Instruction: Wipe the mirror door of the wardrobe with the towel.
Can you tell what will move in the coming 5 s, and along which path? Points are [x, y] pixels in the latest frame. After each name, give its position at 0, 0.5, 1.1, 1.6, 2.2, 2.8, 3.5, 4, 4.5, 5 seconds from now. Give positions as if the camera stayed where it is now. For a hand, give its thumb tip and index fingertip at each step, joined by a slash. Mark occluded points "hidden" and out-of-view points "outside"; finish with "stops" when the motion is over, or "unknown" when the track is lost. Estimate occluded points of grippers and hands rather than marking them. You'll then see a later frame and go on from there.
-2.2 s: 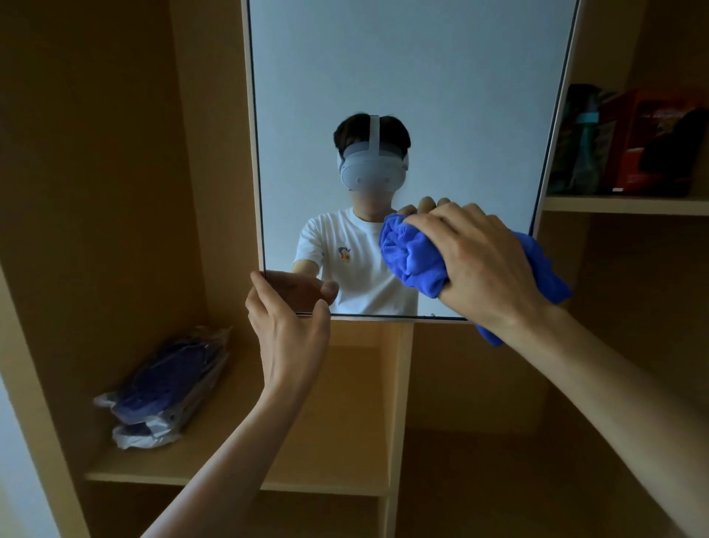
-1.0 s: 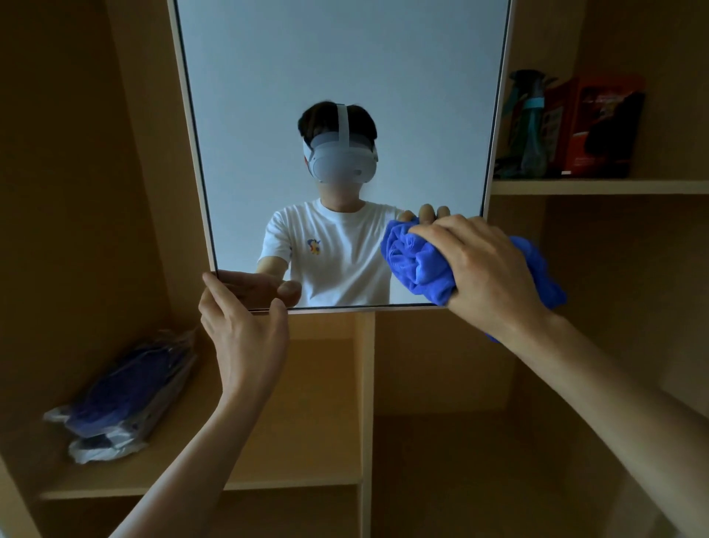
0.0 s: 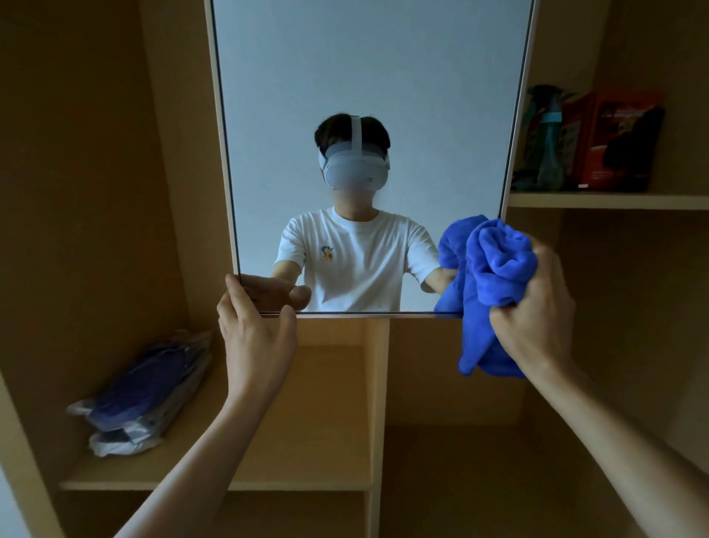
blue towel: [493, 283] [479, 288] [362, 287] [255, 285] [280, 304] [455, 293] [362, 280] [265, 280] [253, 206] outside
left hand: [287, 307]/[226, 272] [283, 303]/[235, 272] [255, 291]/[240, 269] [207, 276]/[254, 280] [195, 277]/[247, 269] [205, 282]/[243, 272] [219, 286]/[233, 269] [206, 277]/[245, 264] [206, 166]/[241, 181] outside
right hand: [489, 279]/[504, 248] [484, 291]/[511, 254] [364, 289]/[376, 256] [241, 275]/[276, 248] [285, 310]/[289, 267] [443, 276]/[455, 254] [365, 290]/[376, 244] [273, 291]/[280, 243] [255, 219]/[255, 163] outside

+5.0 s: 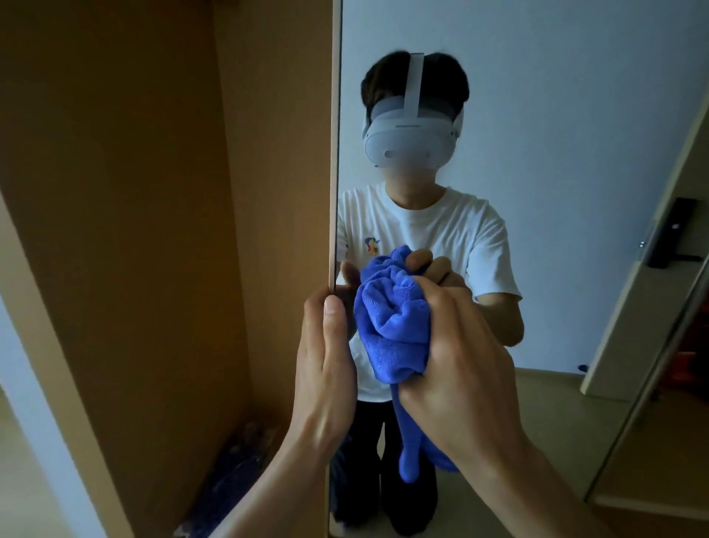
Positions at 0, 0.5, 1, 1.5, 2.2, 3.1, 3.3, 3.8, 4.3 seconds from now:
blue towel: [395, 333] [420, 159] [471, 9] outside outside outside outside hidden hidden
left hand: [333, 304]/[348, 288] [352, 72]/[370, 71] outside outside outside outside unknown
right hand: [391, 351]/[406, 288] [419, 172]/[427, 106] outside outside outside outside unknown

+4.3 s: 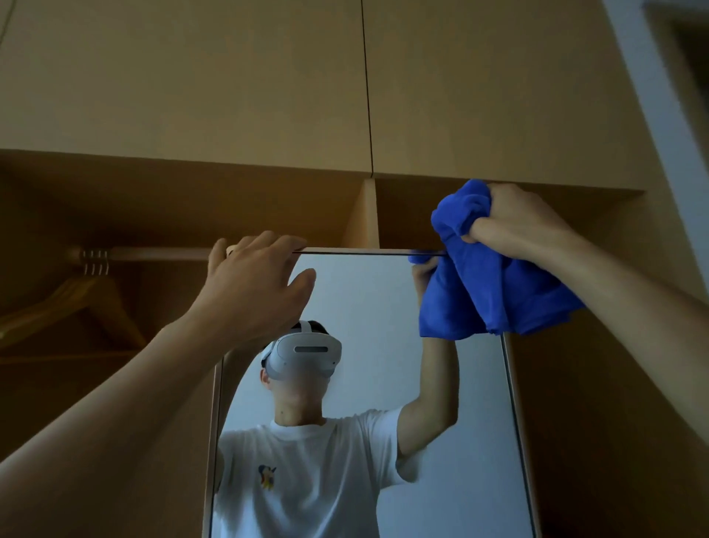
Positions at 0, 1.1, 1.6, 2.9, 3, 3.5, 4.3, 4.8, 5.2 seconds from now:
blue towel: [482, 272] [443, 282] [465, 286] [352, 288] [323, 285] [287, 287] [214, 386] [220, 339] [200, 448]
left hand: [313, 265]/[303, 239] [303, 267]/[299, 237] [303, 270]/[302, 239] [253, 291]/[226, 238] [253, 293]/[226, 235] [244, 331]/[230, 283] [199, 425]/[231, 417] [183, 438]/[228, 428] [168, 466]/[220, 473]
right hand: [463, 229]/[471, 228] [425, 233]/[428, 232] [453, 239]/[461, 237] [336, 236]/[350, 241] [309, 235]/[321, 238] [265, 235]/[266, 229] [222, 379]/[203, 347] [220, 316]/[210, 281] [224, 444]/[210, 414]

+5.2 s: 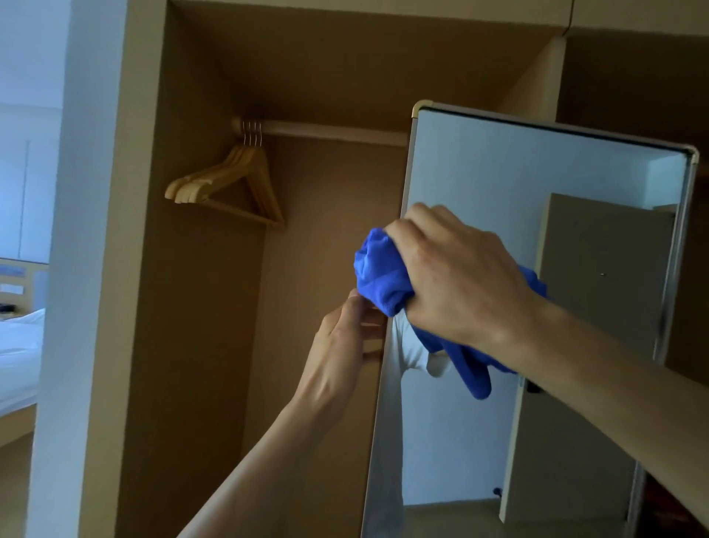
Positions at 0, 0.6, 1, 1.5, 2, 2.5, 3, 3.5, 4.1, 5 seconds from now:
blue towel: [393, 280] [389, 256] [376, 376] [377, 345] [371, 478] [369, 436] outside [363, 506] outside outside
left hand: [357, 292]/[397, 306] [333, 355]/[384, 369] [323, 357]/[383, 367] [320, 378]/[378, 397] [306, 413]/[372, 437] [302, 456]/[366, 486] [310, 460]/[367, 497] [312, 486]/[364, 513] [303, 513]/outside outside
right hand: [412, 280]/[403, 255] [407, 253]/[404, 226] [404, 384]/[396, 359] [407, 352]/[400, 325] [401, 471]/[380, 442] [400, 439]/[382, 399] outside/[365, 526] [388, 520]/[375, 465] outside outside

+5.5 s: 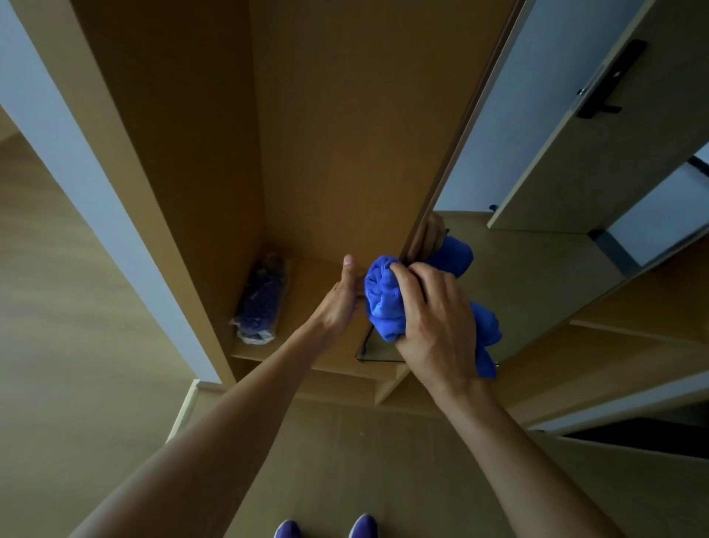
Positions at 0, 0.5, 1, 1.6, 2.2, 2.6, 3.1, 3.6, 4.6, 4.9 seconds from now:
blue towel: [391, 302] [370, 344] [373, 329] [356, 361] [357, 370] [381, 384] [367, 416] [358, 389] [404, 386] [379, 381]
left hand: [350, 253]/[388, 273] [344, 262]/[383, 289] [346, 280]/[378, 301] [342, 291]/[370, 317] [339, 309]/[367, 334] [350, 321]/[372, 330] [352, 333]/[359, 328] [359, 345]/[362, 332] [364, 355]/[360, 334] [363, 360]/[357, 332]
right hand: [395, 311]/[402, 267] [377, 355]/[372, 320] [385, 327]/[382, 299] [363, 370]/[357, 339] [363, 372]/[358, 345] [355, 382]/[354, 351] [371, 392]/[375, 380] [362, 369]/[346, 362] [417, 369]/[405, 367] [387, 364]/[380, 361]

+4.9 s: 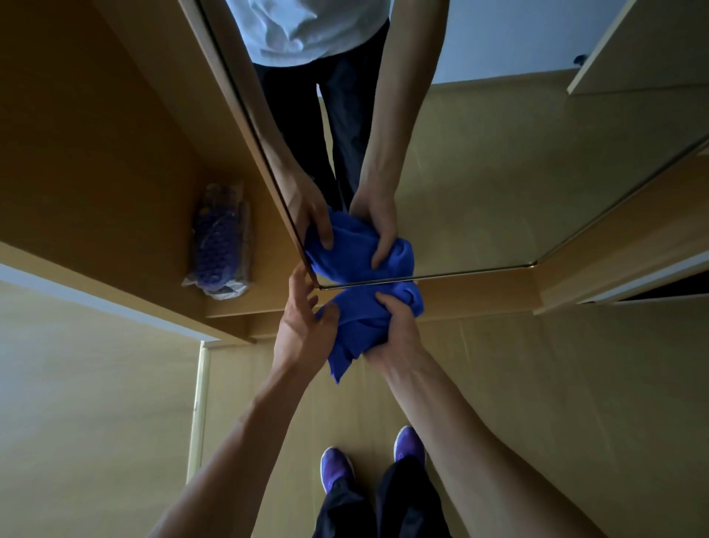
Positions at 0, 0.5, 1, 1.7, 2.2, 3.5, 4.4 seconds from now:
blue towel: [363, 322] [446, 309] [415, 311] [500, 303] [531, 306] [497, 313] [609, 278]
left hand: [328, 304]/[312, 265] [353, 307]/[309, 265] [366, 304]/[316, 278] [382, 296]/[315, 277] [402, 315]/[370, 298] [612, 224]/[628, 208] [629, 212]/[634, 198]
right hand: [369, 296]/[359, 294] [462, 286]/[451, 280] [426, 288]/[411, 287] [513, 277]/[494, 276] [539, 274]/[544, 272] [508, 281]/[503, 279] [623, 242]/[603, 242]

